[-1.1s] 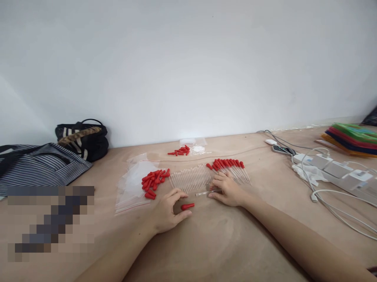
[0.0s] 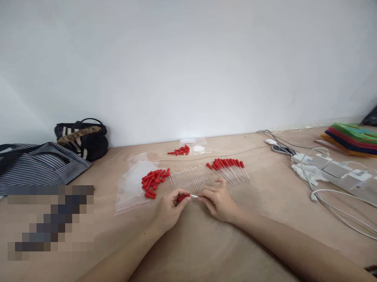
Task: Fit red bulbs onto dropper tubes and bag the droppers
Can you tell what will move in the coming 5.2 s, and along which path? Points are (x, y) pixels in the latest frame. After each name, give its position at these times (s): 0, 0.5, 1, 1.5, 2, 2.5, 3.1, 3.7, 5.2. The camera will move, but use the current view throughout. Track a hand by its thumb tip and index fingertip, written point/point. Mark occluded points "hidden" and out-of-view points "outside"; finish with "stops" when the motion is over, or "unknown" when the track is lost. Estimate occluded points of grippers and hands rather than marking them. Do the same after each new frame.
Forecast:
red rubber bulb: (183, 197) (186, 202) (184, 204) (185, 201) (198, 172) (209, 165) stops
clear glass dropper tube: (199, 197) (199, 200) (198, 202) (198, 200) (208, 179) (216, 173) (216, 174) hidden hidden
clear glass dropper tube: hidden hidden hidden hidden hidden hidden hidden (210, 175) (199, 198)
left hand: (188, 198)/(190, 196) (191, 204)/(193, 200) (191, 206)/(193, 202) (192, 207)/(190, 189) (181, 194)/(179, 185) (163, 188)/(160, 186) (162, 186)/(158, 185) (165, 175)/(174, 173) (181, 199)/(182, 201)
right hand: (202, 197)/(199, 200) (206, 199)/(200, 203) (202, 201)/(197, 205) (199, 199)/(197, 202) (212, 182)/(209, 183) (218, 172)/(222, 179) (216, 172)/(223, 182) (210, 177)/(214, 181) (205, 202)/(208, 194)

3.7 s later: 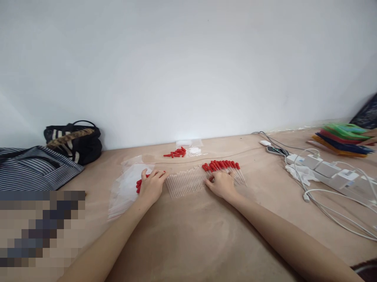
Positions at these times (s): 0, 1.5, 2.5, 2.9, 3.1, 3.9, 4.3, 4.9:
clear glass dropper tube: (207, 177) (196, 201) (193, 198) stops
left hand: (161, 178)/(170, 176) (178, 203)/(179, 204) (182, 200)/(184, 199) (182, 202)/(184, 199) (182, 204)/(185, 200) (186, 206)/(188, 203) (186, 205)/(189, 203) (185, 206)/(186, 200)
right hand: (207, 179)/(211, 184) (202, 205)/(205, 197) (200, 199)/(193, 200) (201, 199)/(194, 201) (201, 199)/(195, 201) (204, 202)/(196, 203) (204, 199)/(197, 204) (199, 197)/(194, 200)

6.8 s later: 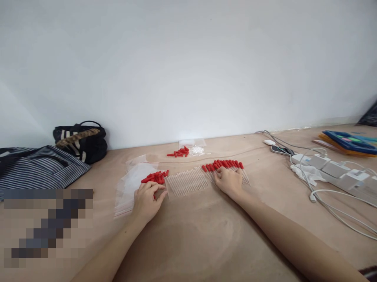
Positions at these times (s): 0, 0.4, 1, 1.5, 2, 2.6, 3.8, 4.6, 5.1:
red rubber bulb: hidden hidden (160, 182) (178, 194) (182, 204) (185, 200) (183, 203) stops
clear glass dropper tube: hidden hidden hidden (202, 193) (204, 199) (201, 198) (198, 202) stops
left hand: (165, 191)/(164, 190) (162, 192)/(162, 190) (162, 184)/(161, 180) (173, 198)/(178, 194) (184, 207)/(187, 202) (189, 203)/(190, 202) (190, 205)/(187, 203) (190, 205)/(188, 204) (192, 208)/(190, 205)
right hand: (216, 173)/(218, 174) (211, 171)/(214, 173) (208, 174)/(209, 176) (213, 191)/(216, 193) (209, 203)/(212, 197) (208, 196)/(209, 199) (206, 205)/(198, 205) stops

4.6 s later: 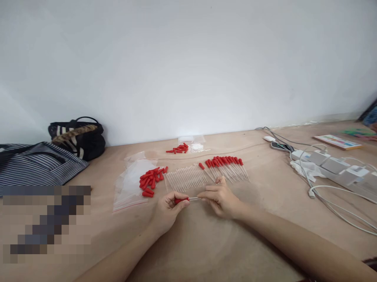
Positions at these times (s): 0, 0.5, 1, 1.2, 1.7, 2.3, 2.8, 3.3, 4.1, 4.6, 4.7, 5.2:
red rubber bulb: (182, 201) (182, 202) (182, 206) (182, 201) (182, 200) (184, 192) (209, 163) (208, 164) hidden hidden hidden hidden
clear glass dropper tube: (197, 199) (197, 201) (197, 203) (196, 200) (197, 199) (200, 196) (214, 171) hidden hidden hidden hidden hidden
red rubber bulb: hidden hidden hidden hidden hidden hidden hidden hidden (165, 168) (172, 165) (174, 164) (185, 204)
clear glass dropper tube: hidden hidden hidden hidden hidden hidden hidden hidden hidden (200, 169) (202, 169) (204, 192)
left hand: (189, 202)/(187, 201) (190, 204)/(189, 201) (192, 208)/(192, 206) (190, 204)/(189, 199) (191, 203)/(188, 201) (186, 198)/(185, 186) (181, 196)/(183, 189) (165, 184)/(164, 182) (169, 166)/(164, 167) (169, 162)/(166, 163) (174, 167)/(173, 168) (187, 204)/(191, 205)
right hand: (205, 198)/(198, 200) (204, 200)/(198, 202) (203, 202)/(195, 204) (202, 200)/(196, 202) (201, 200)/(195, 202) (201, 198)/(201, 201) (214, 168)/(215, 171) (208, 171)/(212, 173) (204, 170)/(207, 173) (202, 169)/(205, 172) (204, 168)/(207, 172) (211, 193)/(205, 194)

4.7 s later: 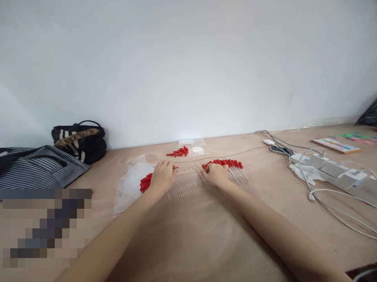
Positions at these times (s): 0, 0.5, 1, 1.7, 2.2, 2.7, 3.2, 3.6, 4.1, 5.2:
red rubber bulb: (175, 167) (186, 207) (184, 199) (184, 204) (185, 205) (184, 203) (183, 200) (183, 202) (207, 167) (206, 166)
clear glass dropper tube: (203, 172) (204, 196) (199, 200) (199, 204) (199, 205) (198, 203) (198, 202) (198, 203) (213, 176) hidden
left hand: (175, 170)/(174, 171) (188, 208)/(192, 209) (187, 201)/(189, 201) (190, 206)/(190, 202) (192, 209)/(192, 205) (191, 207)/(191, 203) (188, 204)/(187, 200) (187, 203)/(188, 202) (183, 200)/(183, 191) (184, 202)/(185, 200)
right hand: (205, 171)/(208, 175) (212, 196)/(205, 198) (205, 203)/(199, 203) (208, 205)/(200, 208) (209, 204)/(199, 207) (203, 203)/(197, 204) (204, 203)/(205, 204) (203, 204)/(206, 206) (213, 176)/(214, 181) (205, 173)/(209, 175)

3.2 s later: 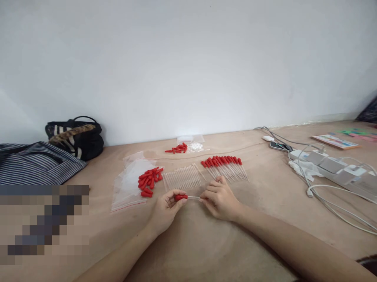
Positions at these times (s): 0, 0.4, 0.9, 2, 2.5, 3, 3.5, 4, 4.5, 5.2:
red rubber bulb: (181, 197) (181, 198) (205, 164) (204, 162) (204, 163) hidden hidden hidden hidden hidden
clear glass dropper tube: (196, 198) (196, 199) (211, 173) hidden hidden hidden hidden hidden hidden hidden
red rubber bulb: hidden hidden hidden hidden hidden (155, 168) (160, 166) (185, 202) (184, 193) (182, 198)
clear glass dropper tube: hidden hidden hidden hidden hidden (211, 176) (211, 177) (206, 181) (199, 192) (197, 197)
left hand: (186, 201)/(185, 196) (185, 199)/(186, 198) (181, 197)/(181, 187) (182, 199)/(183, 197) (156, 179)/(155, 178) (158, 166)/(155, 171) (162, 168)/(160, 169) (187, 203)/(191, 202) (187, 196)/(188, 195) (189, 199)/(188, 195)
right hand: (202, 199)/(203, 201) (201, 200)/(204, 202) (211, 172)/(213, 177) (204, 170)/(207, 172) (204, 171)/(207, 174) (216, 177)/(216, 181) (218, 181)/(210, 180) (216, 187)/(206, 183) (204, 194)/(196, 192) (203, 202)/(193, 199)

